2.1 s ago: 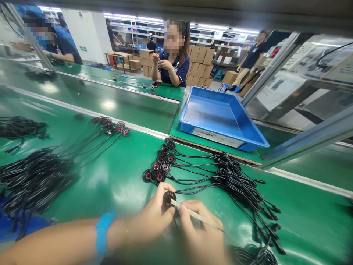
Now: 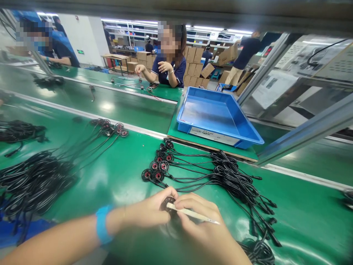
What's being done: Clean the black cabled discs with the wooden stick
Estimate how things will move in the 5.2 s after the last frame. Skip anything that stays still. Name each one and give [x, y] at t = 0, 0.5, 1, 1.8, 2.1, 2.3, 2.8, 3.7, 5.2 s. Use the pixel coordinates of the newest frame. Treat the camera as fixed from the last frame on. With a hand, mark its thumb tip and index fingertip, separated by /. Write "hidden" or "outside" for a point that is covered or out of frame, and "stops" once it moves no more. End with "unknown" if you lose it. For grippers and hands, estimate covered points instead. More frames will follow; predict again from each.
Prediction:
wooden stick: [192, 214] [189, 212] [185, 209] [185, 213] [185, 216] [191, 215] [185, 208] [195, 197] [194, 201]
black cabled disc: [169, 205] [169, 206] [168, 202] [169, 203] [169, 204] [169, 200] [169, 200] [170, 194] hidden
left hand: [168, 222]/[175, 206] [169, 221]/[176, 207] [170, 217]/[175, 201] [168, 218]/[176, 202] [168, 218]/[176, 202] [171, 212]/[174, 197] [173, 209]/[174, 196] [172, 195]/[174, 183] [167, 218]/[162, 214]
right hand: [180, 213]/[175, 210] [179, 214]/[174, 212] [178, 208]/[174, 207] [180, 213]/[175, 208] [178, 212]/[173, 211] [181, 209]/[177, 206] [177, 204]/[175, 207] [191, 198]/[202, 212] [178, 209]/[178, 207]

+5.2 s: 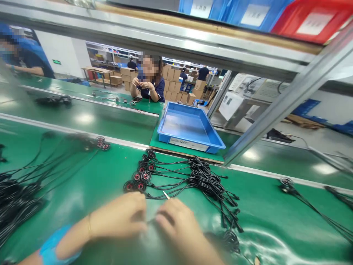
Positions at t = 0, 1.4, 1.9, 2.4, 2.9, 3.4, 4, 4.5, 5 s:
wooden stick: [169, 199] [196, 206] stops
black cabled disc: [141, 186] [142, 179] [144, 196] [149, 199] [153, 194] [153, 197] [151, 196] [152, 198] [151, 199]
left hand: [148, 224]/[143, 222] [142, 181]/[136, 181] [148, 209]/[155, 201] [154, 202]/[159, 192] [151, 196]/[158, 183] [151, 190]/[155, 192] [150, 186]/[157, 188] [152, 192]/[158, 190] [155, 198]/[159, 194]
right hand: [160, 215]/[159, 213] [207, 188]/[206, 186] unknown

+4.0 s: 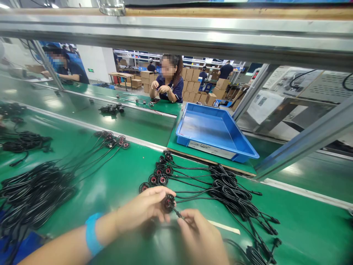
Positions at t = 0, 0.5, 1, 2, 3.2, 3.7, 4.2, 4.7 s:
black cabled disc: [169, 203] [170, 206] [168, 206] [169, 210] [170, 215] stops
left hand: [169, 192]/[175, 195] [170, 199]/[176, 198] [173, 207]/[176, 203] [174, 208]/[177, 206] [171, 221]/[181, 213] [165, 223]/[178, 216] [171, 213]/[178, 214] [170, 219]/[179, 214]
right hand: [180, 221]/[178, 214] [185, 222]/[182, 216] [182, 225]/[180, 225] [182, 226]/[182, 231] [176, 230]/[174, 232] [175, 230]/[176, 237] [175, 230]/[174, 234] [177, 230]/[176, 233]

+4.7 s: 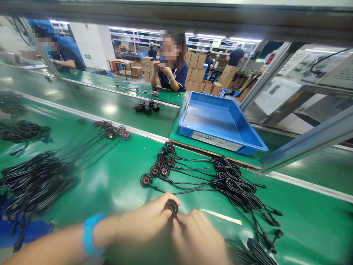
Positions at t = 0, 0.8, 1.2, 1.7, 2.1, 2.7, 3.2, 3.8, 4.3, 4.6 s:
black cabled disc: [171, 208] [171, 205] [172, 206] [171, 204] [170, 203] [168, 205] [167, 207] [171, 217] [171, 221] [170, 206]
left hand: [172, 211]/[181, 206] [169, 211]/[180, 202] [171, 215]/[181, 203] [170, 212]/[180, 202] [173, 208]/[178, 199] [174, 211]/[177, 201] [173, 210]/[175, 205] [173, 225]/[179, 223] [177, 257]/[171, 248] [175, 210]/[177, 203]
right hand: [179, 221]/[178, 223] [178, 221]/[175, 222] [178, 220]/[174, 219] [176, 221]/[174, 219] [180, 220]/[175, 216] [177, 221]/[174, 220] [178, 218]/[176, 222] [178, 226]/[179, 233] [172, 234]/[171, 236] [180, 214]/[175, 210]

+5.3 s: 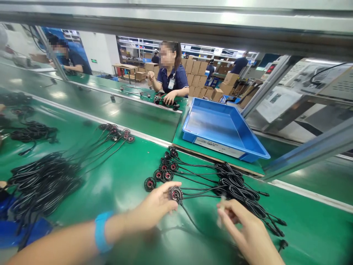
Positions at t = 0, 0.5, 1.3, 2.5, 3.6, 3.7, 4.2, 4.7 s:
wooden stick: [221, 211] [197, 222] [194, 210] [194, 213] [195, 219] [187, 215] [184, 219] [192, 212]
black cabled disc: [175, 194] [174, 208] [174, 212] [172, 207] [170, 203] [171, 204] [172, 210] [173, 212]
left hand: [179, 204]/[180, 187] [182, 217]/[183, 206] [179, 222]/[183, 215] [173, 216]/[178, 203] [179, 213]/[178, 200] [180, 214]/[178, 201] [176, 224]/[179, 210] [171, 227]/[178, 215]
right hand: [220, 214]/[218, 214] [190, 220]/[187, 215] [190, 213]/[184, 211] [187, 204]/[186, 212] [188, 216]/[183, 212] [186, 218]/[179, 212] [182, 216]/[174, 218] [190, 213]/[183, 216]

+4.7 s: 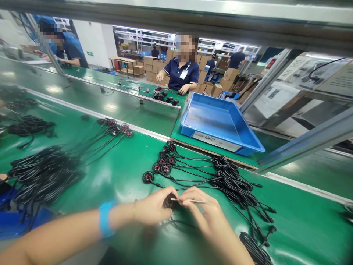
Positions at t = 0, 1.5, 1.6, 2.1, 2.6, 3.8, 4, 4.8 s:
wooden stick: [189, 200] [189, 199] [185, 199] [209, 188] [200, 188] [210, 204] stops
black cabled disc: [170, 201] [169, 198] [169, 199] [169, 197] [167, 197] [161, 210] stops
black cabled disc: [148, 177] [148, 177] [148, 177] [148, 177] [148, 177] [153, 170] [152, 167] [154, 174]
left hand: [168, 215]/[176, 203] [171, 211]/[175, 199] [170, 211]/[175, 200] [174, 211]/[178, 196] [174, 212]/[176, 199] [159, 173]/[157, 168] [161, 169]/[158, 163] [162, 182]/[163, 178]
right hand: [186, 202]/[180, 204] [183, 199]/[177, 200] [180, 200]/[174, 201] [206, 187]/[200, 189] [197, 193]/[198, 200] [225, 195]/[222, 185] [228, 197]/[225, 189] [249, 206]/[237, 194]

